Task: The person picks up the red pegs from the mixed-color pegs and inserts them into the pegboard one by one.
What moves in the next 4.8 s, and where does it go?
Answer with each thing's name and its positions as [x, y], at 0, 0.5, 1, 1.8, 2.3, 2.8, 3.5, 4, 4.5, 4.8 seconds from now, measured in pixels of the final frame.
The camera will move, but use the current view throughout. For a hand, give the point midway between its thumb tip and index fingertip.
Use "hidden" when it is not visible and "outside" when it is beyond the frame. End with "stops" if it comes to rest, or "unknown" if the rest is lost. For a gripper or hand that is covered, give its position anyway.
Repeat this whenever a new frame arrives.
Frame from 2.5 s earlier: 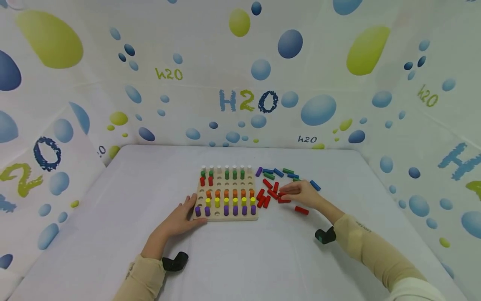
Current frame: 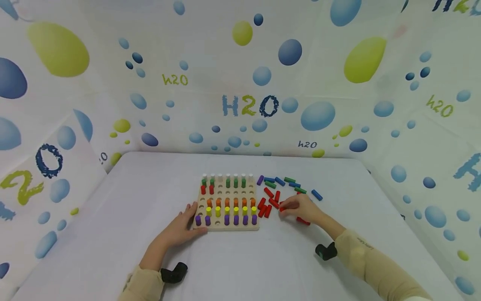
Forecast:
red wooden peg: [283, 210] [288, 208] [288, 203] [272, 195] [260, 192] [246, 187] [232, 186] [225, 184] [220, 186] [220, 187]
right hand: [275, 210] [280, 204] [282, 199] [267, 192] [254, 188] [241, 184] [226, 183] [218, 180] [214, 181] [212, 182]

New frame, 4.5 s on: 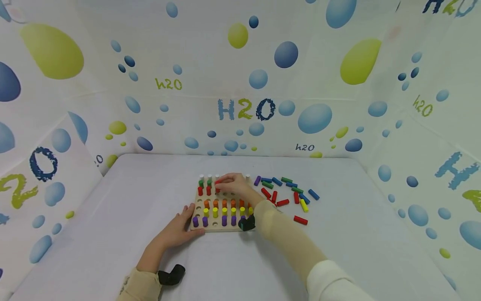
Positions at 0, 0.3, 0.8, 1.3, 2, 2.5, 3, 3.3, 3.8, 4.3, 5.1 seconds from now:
right hand: [211, 183] [209, 183] [209, 185] [209, 188] [210, 186] [218, 187] [229, 186] [233, 186] [252, 189] [271, 194] [285, 203]

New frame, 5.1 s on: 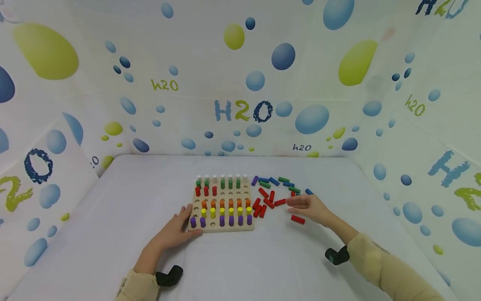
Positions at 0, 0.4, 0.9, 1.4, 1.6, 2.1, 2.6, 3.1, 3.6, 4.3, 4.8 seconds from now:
red wooden peg: [298, 220] [298, 220] [298, 220] [297, 219] [298, 218] [294, 217] [295, 213] [292, 200] [287, 194] [272, 188] [259, 184]
right hand: [282, 204] [285, 207] [285, 215] [284, 221] [284, 221] [282, 219] [287, 209] [286, 197] [281, 191] [266, 184] [254, 181]

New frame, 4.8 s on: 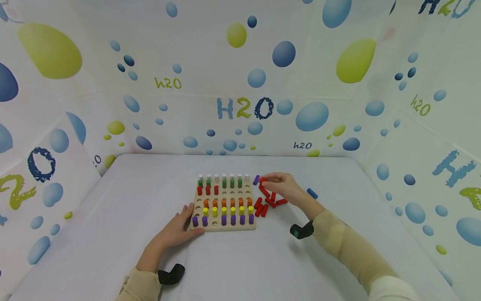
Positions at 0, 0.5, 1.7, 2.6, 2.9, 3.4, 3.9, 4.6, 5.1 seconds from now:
red wooden peg: [262, 183] [250, 182] [230, 181] [222, 185] [223, 185] [222, 189] stops
right hand: [256, 180] [246, 178] [223, 177] [215, 182] [217, 182] [216, 187] [216, 189] [217, 189] [224, 187]

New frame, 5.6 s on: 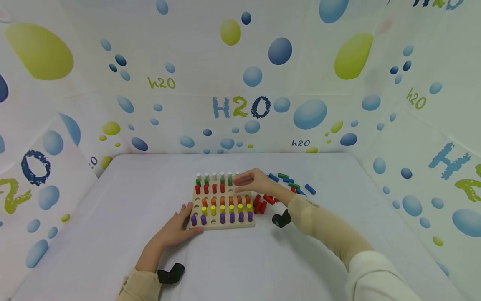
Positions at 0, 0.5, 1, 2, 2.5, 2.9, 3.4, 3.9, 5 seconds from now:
right hand: [229, 185] [239, 183] [250, 181] [259, 185] [259, 193] [257, 195] [257, 199] [258, 202] [259, 195]

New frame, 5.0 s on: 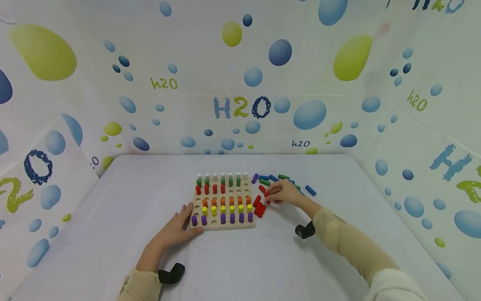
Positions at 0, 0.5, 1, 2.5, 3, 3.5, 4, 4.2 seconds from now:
red wooden peg: [268, 198] [271, 194] [272, 188] [240, 182] [235, 183] [231, 185] stops
right hand: [259, 195] [264, 191] [265, 186] [235, 179] [228, 179] [225, 181] [225, 185] [226, 186]

